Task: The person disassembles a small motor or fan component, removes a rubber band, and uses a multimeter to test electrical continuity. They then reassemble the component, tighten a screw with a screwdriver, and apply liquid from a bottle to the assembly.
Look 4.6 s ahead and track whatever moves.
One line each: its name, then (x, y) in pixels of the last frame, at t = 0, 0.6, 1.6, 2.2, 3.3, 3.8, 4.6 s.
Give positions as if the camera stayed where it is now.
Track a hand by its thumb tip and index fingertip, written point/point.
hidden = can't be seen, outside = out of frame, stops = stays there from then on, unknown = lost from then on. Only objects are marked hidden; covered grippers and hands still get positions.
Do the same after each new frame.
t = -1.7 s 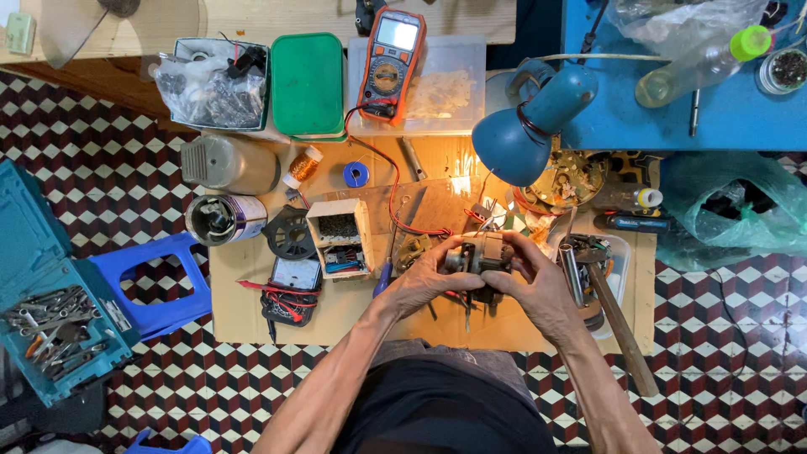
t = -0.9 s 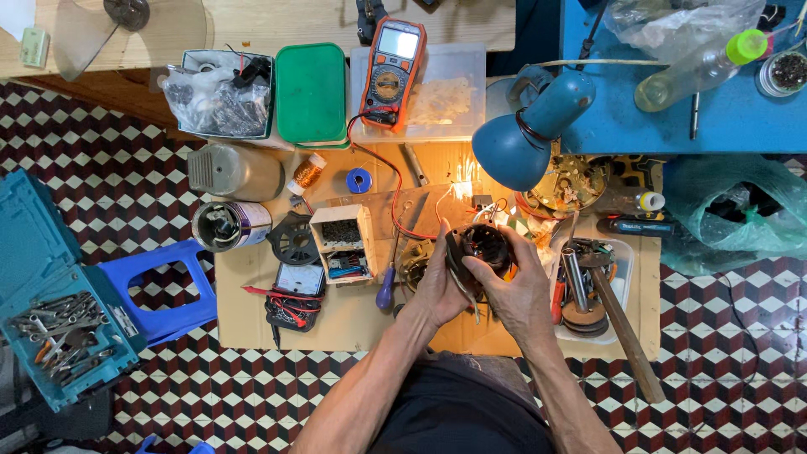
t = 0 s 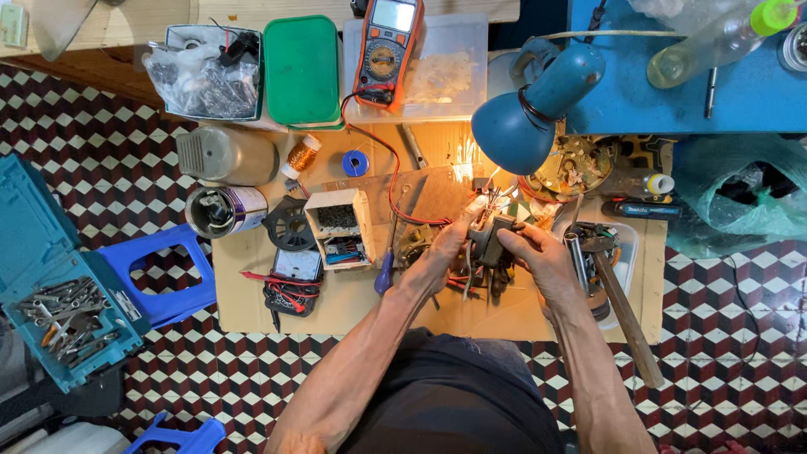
fan motor housing with stator: (493, 242) (499, 248) (523, 258) (536, 271) (515, 269) (403, 261) (359, 274)
left hand: (479, 200)/(481, 235) (493, 234)/(491, 243) (517, 301)/(494, 229) (527, 320)/(507, 243) (518, 309)/(485, 240) (357, 247)/(408, 233) (311, 269)/(371, 249)
right hand: (506, 235)/(501, 228) (519, 239)/(506, 237) (558, 262)/(531, 240) (578, 271)/(546, 239) (554, 277)/(530, 248) (437, 267)/(457, 229) (461, 225)/(486, 233)

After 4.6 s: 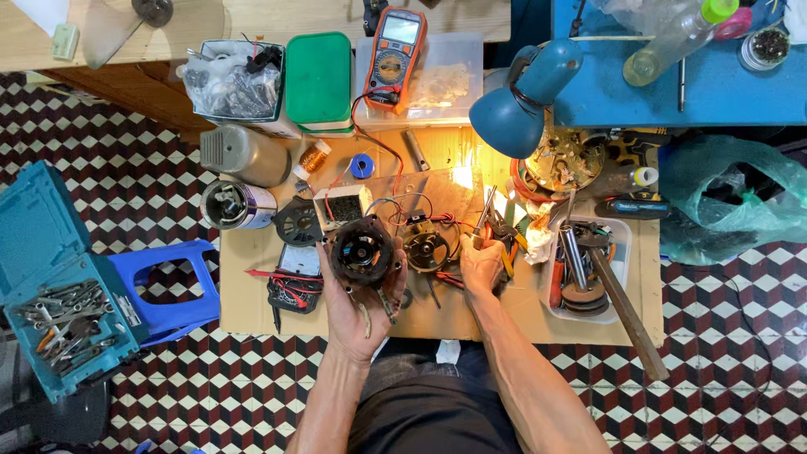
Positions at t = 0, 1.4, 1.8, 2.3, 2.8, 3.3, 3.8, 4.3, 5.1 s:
fan motor housing with stator: (363, 252) (415, 210) (424, 213) (430, 213) (431, 211) (437, 211) (443, 207) (458, 204) (472, 204)
metal rotor with shaft: (482, 236) (505, 272) (493, 227) (489, 220) (484, 215) (473, 206) (466, 204) (473, 200) (478, 203)
left hand: (318, 245)/(375, 230) (381, 192)/(423, 191) (388, 194)/(431, 192) (392, 193)/(437, 191) (394, 191)/(437, 190) (403, 193)/(442, 191) (411, 190)/(448, 187) (423, 184)/(466, 184) (439, 178)/(487, 187)
right hand: (461, 223)/(485, 232) (507, 292)/(515, 264) (485, 245)/(495, 210) (483, 233)/(490, 210) (478, 229)/(487, 210) (465, 221)/(484, 191) (454, 214)/(476, 192) (496, 209)/(508, 185) (487, 200)/(515, 221)

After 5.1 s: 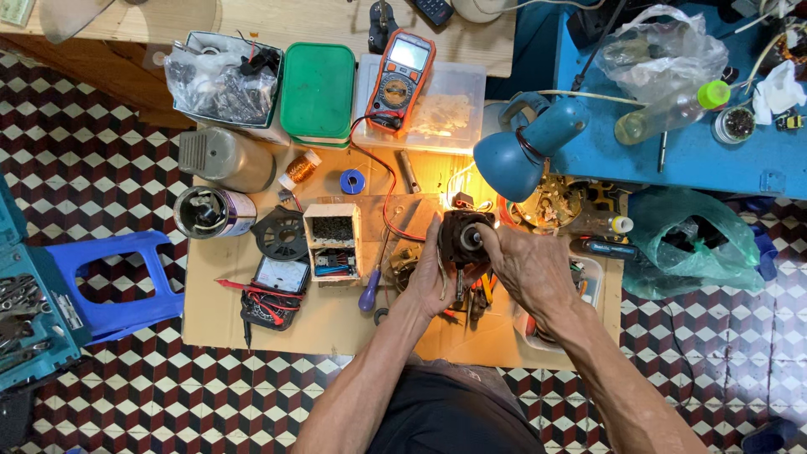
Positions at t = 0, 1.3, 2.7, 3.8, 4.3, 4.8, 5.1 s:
fan motor housing with stator: (465, 237) (399, 246) (390, 252) (393, 233) (413, 233) (435, 232) (464, 217)
metal rotor with shaft: (472, 237) (400, 244) (392, 249) (393, 232) (415, 232) (438, 231) (468, 217)
blue desk lamp: (525, 150) (515, 155) (521, 168) (576, 166) (653, 97) (658, 119) (652, 143)
left hand: (435, 209)/(481, 222) (364, 227)/(416, 228) (354, 233)/(406, 236) (356, 220)/(402, 213) (380, 214)/(427, 215) (404, 212)/(448, 214) (434, 190)/(477, 203)
right hand: (481, 236)/(506, 258) (521, 135)/(558, 104) (540, 129)/(568, 129) (620, 105)/(612, 117) (711, 3)/(711, 28) (705, 50)/(745, 51) (693, 81)/(747, 75)

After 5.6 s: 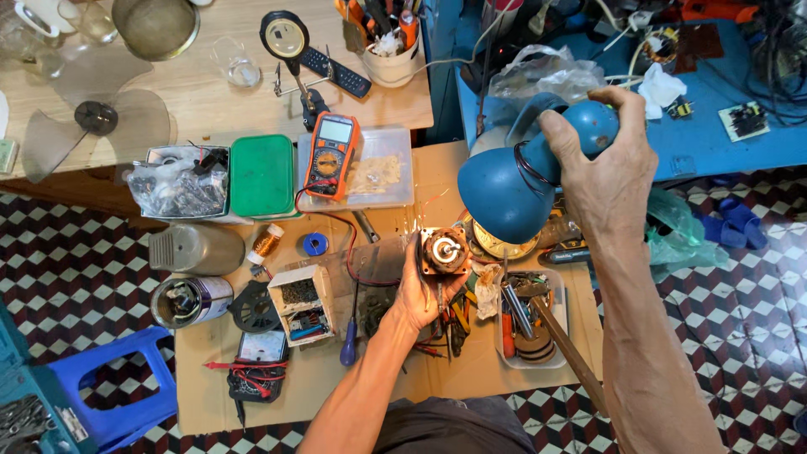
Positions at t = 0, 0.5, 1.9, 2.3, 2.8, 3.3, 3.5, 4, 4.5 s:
fan motor housing with stator: (444, 252) (449, 259) (440, 268) (431, 269) (427, 278) (427, 279) (431, 278) (435, 278) (426, 280)
metal rotor with shaft: (446, 250) (451, 258) (448, 264) (440, 265) hidden hidden hidden hidden hidden
left hand: (413, 227)/(460, 234) (423, 235)/(470, 245) (415, 248)/(449, 253) (413, 247)/(446, 248) (413, 245)/(445, 251) (411, 240)/(448, 250) (413, 238)/(448, 247) (418, 239)/(448, 249) (408, 242)/(446, 253)
right hand: (543, 119)/(595, 101) (644, 196)/(636, 183) (458, 271)/(467, 254) (457, 268)/(453, 254) (454, 274)/(457, 265) (465, 256)/(472, 246) (470, 256)/(476, 246) (471, 257)/(473, 260) (462, 257)/(469, 243)

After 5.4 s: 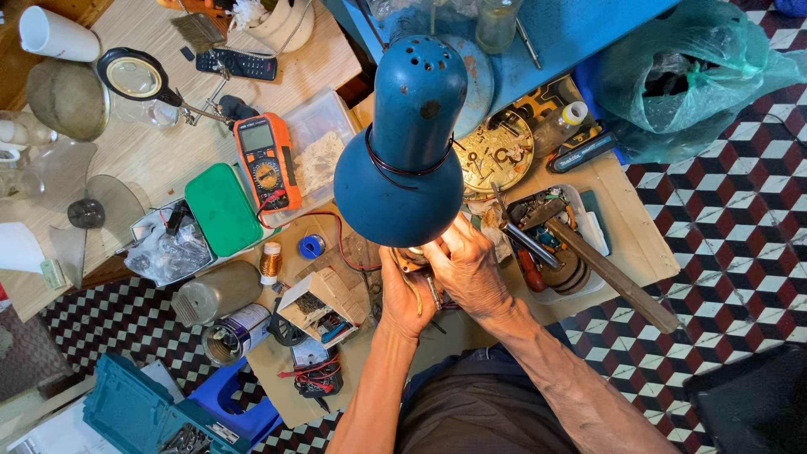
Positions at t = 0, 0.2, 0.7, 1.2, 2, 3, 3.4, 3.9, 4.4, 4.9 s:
fan motor housing with stator: (411, 259) (410, 259) (423, 248) (435, 248) (443, 243) (433, 256) (445, 256) (442, 254) (424, 254) (408, 256)
metal rotor with shaft: hidden hidden (427, 245) (442, 243) (459, 233) (444, 250) (456, 249) (449, 250) (459, 243) (473, 232)
left hand: (388, 233)/(424, 221) (388, 233)/(424, 221) (386, 236)/(425, 224) (396, 239)/(432, 223) (412, 234)/(443, 226) (393, 251)/(438, 234) (412, 251)/(447, 242) (412, 256)/(444, 233) (400, 247)/(423, 233) (390, 249)/(411, 236)
right hand: (425, 246)/(420, 236) (425, 243)/(419, 233) (442, 247)/(438, 233) (476, 246)/(453, 223) (485, 210)/(505, 241) (500, 229)/(498, 248) (472, 249)/(479, 249) (465, 252)/(476, 259) (496, 222)/(510, 259) (508, 214)/(511, 238)

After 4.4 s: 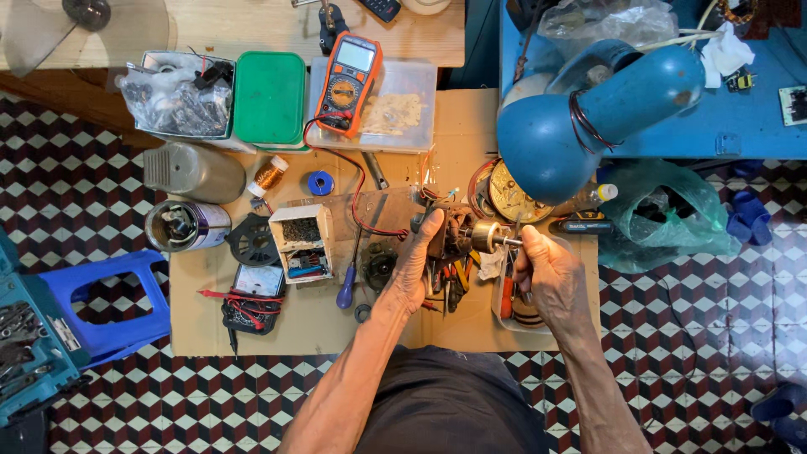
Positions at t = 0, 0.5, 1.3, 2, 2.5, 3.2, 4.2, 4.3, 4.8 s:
fan motor housing with stator: (446, 232) (434, 226) (423, 218) (444, 234) (452, 226) (442, 224) (432, 219) (423, 219) (436, 235)
metal rotor with shaft: (485, 236) (491, 236) (475, 229) (497, 233) (509, 224) (497, 223) (485, 216) (479, 218) (487, 232)
clear bottle with green cap: (655, 59) (655, 59) (655, 59) (703, 94) (516, 311) (491, 306) (595, 284) (684, 238) (679, 112)
left hand: (437, 214)/(448, 216) (430, 211)/(438, 213) (412, 202)/(421, 201) (429, 220)/(448, 216) (449, 211)/(446, 200) (436, 212)/(437, 202) (423, 205)/(435, 201) (417, 207)/(428, 203) (423, 222)/(439, 220)
right hand: (531, 232)/(520, 268) (532, 233)/(517, 256) (612, 217)/(574, 223) (636, 99)/(652, 92) (508, 314)/(512, 298) (489, 306)/(488, 307) (581, 287)/(588, 268) (636, 248)/(649, 231) (644, 118)/(691, 101)

